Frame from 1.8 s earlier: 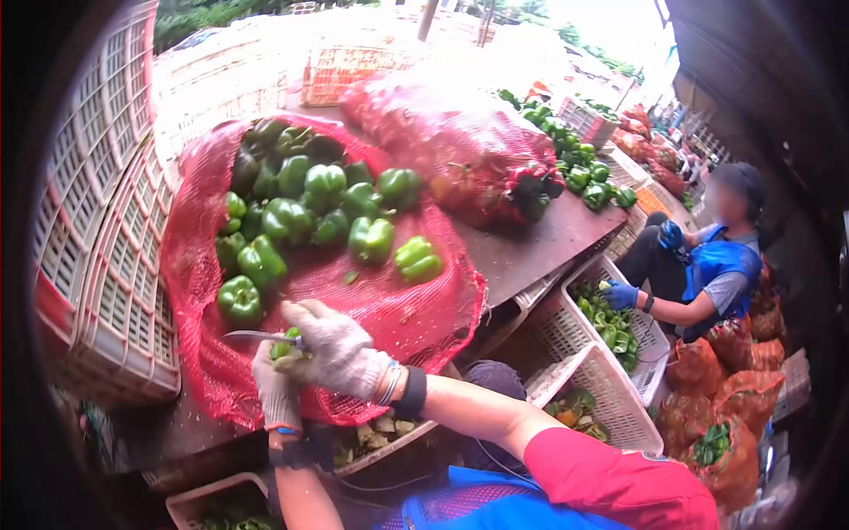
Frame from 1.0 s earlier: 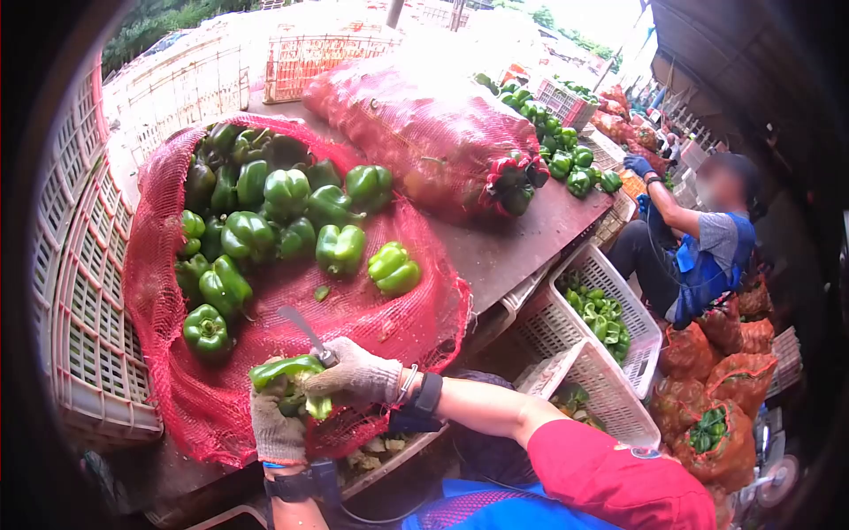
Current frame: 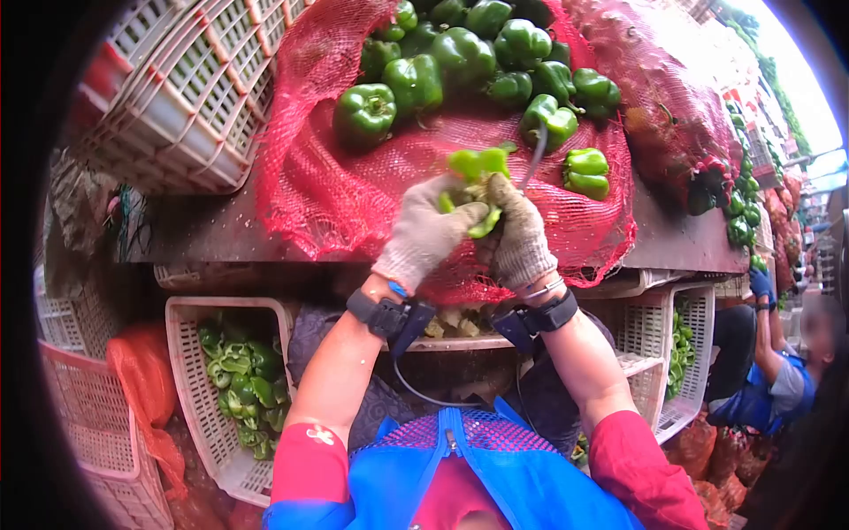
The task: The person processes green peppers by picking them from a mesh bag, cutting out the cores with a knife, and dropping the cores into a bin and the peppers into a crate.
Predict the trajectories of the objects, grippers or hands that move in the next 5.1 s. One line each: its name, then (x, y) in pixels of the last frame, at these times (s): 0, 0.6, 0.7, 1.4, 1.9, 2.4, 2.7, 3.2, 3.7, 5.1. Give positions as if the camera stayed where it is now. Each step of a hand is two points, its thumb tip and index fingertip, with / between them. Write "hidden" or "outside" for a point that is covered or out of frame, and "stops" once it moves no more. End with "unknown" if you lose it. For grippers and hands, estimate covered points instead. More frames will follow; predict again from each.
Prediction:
curved knife: (529, 170) (510, 186) (509, 180) (515, 178) (500, 241) (488, 260) (476, 270) (506, 260) (477, 296) (569, 204)
cut green pepper: (478, 189) (474, 172) (467, 170) (457, 211) (477, 294) (449, 304) (444, 294) (448, 302) (247, 364) hidden
left hand: (483, 208)/(478, 198) (480, 215)/(475, 202) (476, 210)/(470, 200) (228, 390)/(192, 362) (482, 315)/(477, 256) (454, 307)/(444, 274) (450, 303)/(448, 270) (463, 301)/(457, 285) (238, 365)/(208, 330) (408, 159)/(426, 139)
right hand: (497, 176)/(481, 190) (482, 182)/(467, 192) (471, 184)/(466, 193) (473, 209)/(468, 218) (490, 277)/(480, 294) (476, 298)/(471, 303) (458, 311)/(466, 283) (480, 303)/(473, 307) (480, 323)/(492, 276) (581, 211)/(582, 191)

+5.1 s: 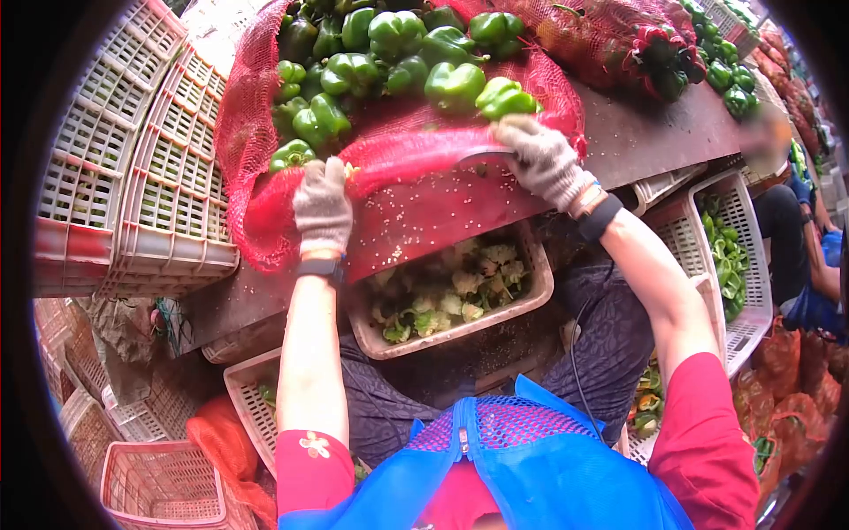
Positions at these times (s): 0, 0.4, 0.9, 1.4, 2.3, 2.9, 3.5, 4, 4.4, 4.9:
curved knife: (491, 155) (518, 219) (555, 143) (599, 130) (430, 256) (418, 256) (312, 296) (383, 266) (428, 248) (407, 264)
light green pepper: (505, 101) (505, 101) (505, 101) (506, 117) (369, 264) (346, 283) (318, 313) (351, 298) (342, 320) hidden
left hand: (336, 189)/(341, 166) (343, 258)/(351, 215) (479, 106)/(470, 67) (505, 117)/(477, 100) (370, 291)/(346, 263) (350, 305)/(327, 284) (314, 309)/(327, 284) (351, 294)/(346, 278) (345, 308)/(330, 293) (328, 372)/(300, 350)
right hand: (509, 155)/(495, 136) (543, 220)/(522, 182) (546, 171)/(546, 163) (586, 144)/(592, 142) (392, 266)/(392, 250) (393, 251)/(366, 272) (311, 341)/(313, 287) (362, 297)/(377, 281) (402, 252)/(395, 262) (398, 283)/(380, 296)

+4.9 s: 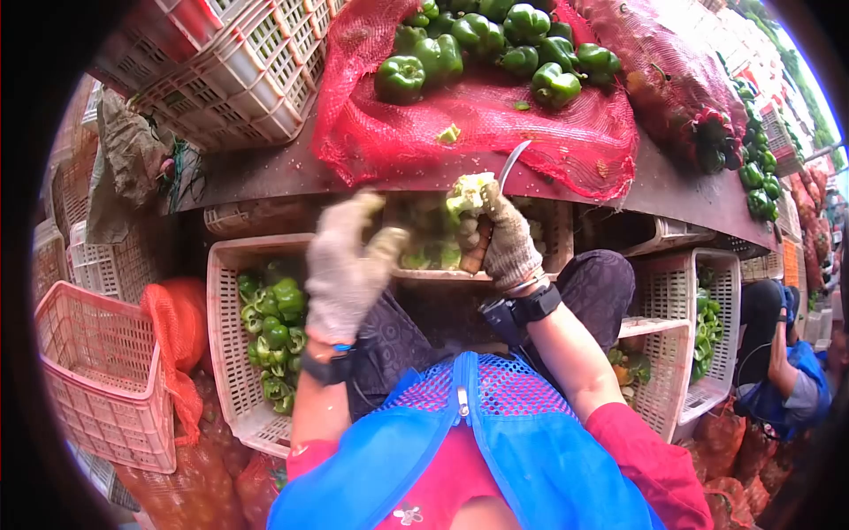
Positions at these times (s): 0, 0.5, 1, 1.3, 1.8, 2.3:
curved knife: (504, 175) (483, 188) (598, 148) (606, 151) (593, 134) (489, 153)
green bell pepper: (554, 86) (554, 86) (554, 86) (564, 85) (487, 105) (463, 152)
left hand: (388, 238)/(373, 205) (400, 243)/(404, 249) (476, 105)/(478, 81) (577, 92)/(563, 58) (513, 133)/(477, 70) (478, 177)/(440, 124)
right hand: (490, 187)/(464, 194) (464, 221)/(485, 193) (576, 143)/(577, 140) (585, 140)/(584, 145) (571, 150)/(581, 141) (492, 179)/(501, 171)

